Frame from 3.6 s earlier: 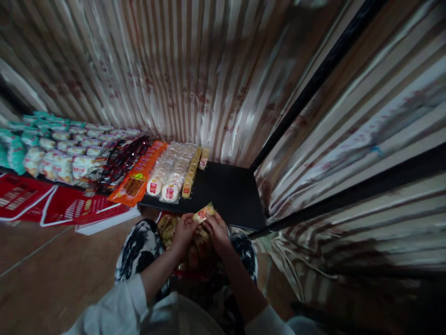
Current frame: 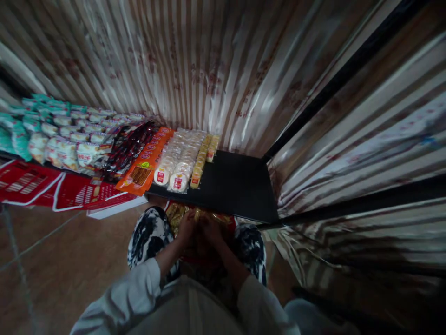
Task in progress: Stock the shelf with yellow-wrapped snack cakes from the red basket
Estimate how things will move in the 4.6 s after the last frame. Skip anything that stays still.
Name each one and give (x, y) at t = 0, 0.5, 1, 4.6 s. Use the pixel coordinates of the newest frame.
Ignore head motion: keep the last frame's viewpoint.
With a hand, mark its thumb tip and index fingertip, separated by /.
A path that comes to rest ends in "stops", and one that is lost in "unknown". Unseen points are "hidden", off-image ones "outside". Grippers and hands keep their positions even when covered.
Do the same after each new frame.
yellow-wrapped snack cake: hidden (203, 222) (209, 221) (210, 159)
right hand: (202, 222)/(198, 218) (202, 224)/(202, 224) (209, 222)/(210, 219) (215, 228)/(211, 233)

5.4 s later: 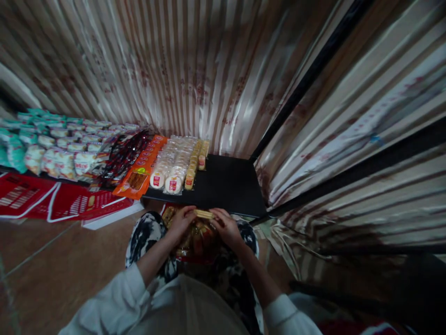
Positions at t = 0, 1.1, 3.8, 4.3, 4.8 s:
yellow-wrapped snack cake: (203, 214) (209, 182) (201, 166) stops
left hand: (198, 213)/(197, 208) (204, 195)/(204, 195) (211, 221)/(210, 218) (200, 216)/(198, 218) (194, 225)/(192, 220)
right hand: (211, 220)/(208, 212) (212, 182)/(212, 176) (217, 222)/(215, 220) (208, 227)/(202, 219) (202, 223)/(204, 215)

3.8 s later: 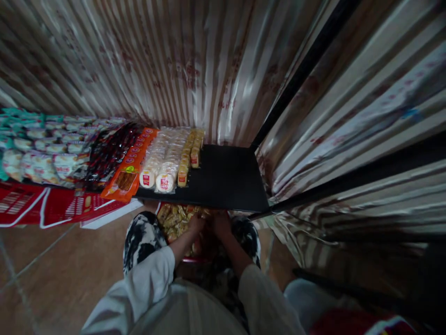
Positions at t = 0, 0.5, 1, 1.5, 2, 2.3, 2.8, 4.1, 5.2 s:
yellow-wrapped snack cake: hidden hidden (193, 219) (202, 200) (198, 171) (195, 164) stops
left hand: (209, 217)/(207, 214) (197, 213)/(194, 215) (189, 225)/(187, 218) (199, 207)/(194, 201) (201, 194)/(199, 183) (200, 179)/(197, 173) (197, 177)/(198, 170) unknown
right hand: (215, 218)/(214, 215) (205, 224)/(199, 216) (197, 222)/(200, 213) (204, 203)/(206, 197) (200, 172)/(201, 165) (198, 167)/(198, 158) (198, 171)/(199, 162) (211, 225)/(208, 223) (202, 197)/(202, 193)

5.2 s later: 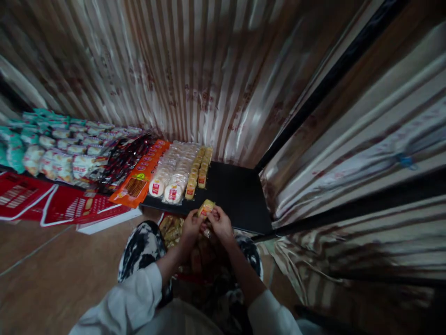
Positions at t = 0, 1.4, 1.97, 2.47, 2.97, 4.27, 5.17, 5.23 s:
yellow-wrapped snack cake: (206, 209) (201, 184) (200, 186) (200, 186) (200, 186) hidden hidden hidden
yellow-wrapped snack cake: hidden hidden hidden hidden (199, 237) (202, 187) stops
left hand: (203, 216)/(200, 212) (202, 205)/(204, 191) (199, 242)/(204, 239) (196, 257)/(201, 252) (198, 241)/(194, 231) (201, 207)/(201, 195) stops
right hand: (208, 213)/(208, 208) (205, 190)/(205, 185) (208, 237)/(205, 233) unknown

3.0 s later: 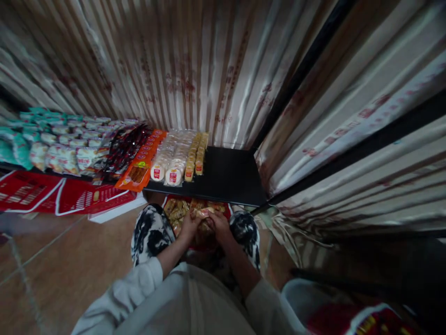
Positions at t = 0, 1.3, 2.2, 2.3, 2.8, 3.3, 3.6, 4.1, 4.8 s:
yellow-wrapped snack cake: (201, 213) (200, 168) (199, 169) (199, 169) (198, 172) (198, 172) (198, 172) (198, 172) hidden
yellow-wrapped snack cake: hidden hidden hidden hidden hidden hidden (197, 219) (202, 197) (200, 173)
left hand: (199, 216)/(196, 209) (200, 186)/(200, 176) (200, 184)/(200, 176) (200, 184)/(201, 177) (197, 212)/(203, 209) (194, 233)/(198, 226) (194, 223)/(191, 213) (200, 201)/(196, 198) (199, 188)/(201, 180)
right hand: (207, 211)/(209, 213) (202, 173)/(203, 171) (201, 174)/(204, 169) (202, 175)/(204, 169) (206, 211)/(203, 211) (202, 232)/(202, 231) (201, 223)/(198, 222) (204, 200)/(207, 195) (202, 176)/(201, 170)

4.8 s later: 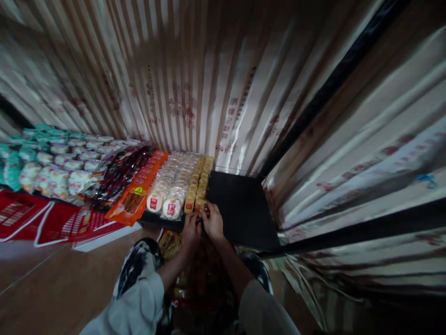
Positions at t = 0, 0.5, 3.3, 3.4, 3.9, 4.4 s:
right hand: (203, 210)/(203, 202) (203, 207)/(203, 200) (208, 159)/(208, 157) stops

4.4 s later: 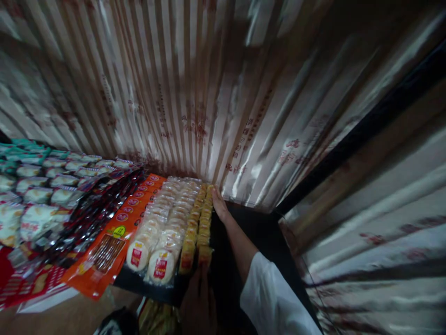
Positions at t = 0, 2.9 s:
left hand: (201, 290)/(203, 267) (186, 334)/(197, 313)
right hand: (212, 189)/(210, 186) outside/(201, 313)

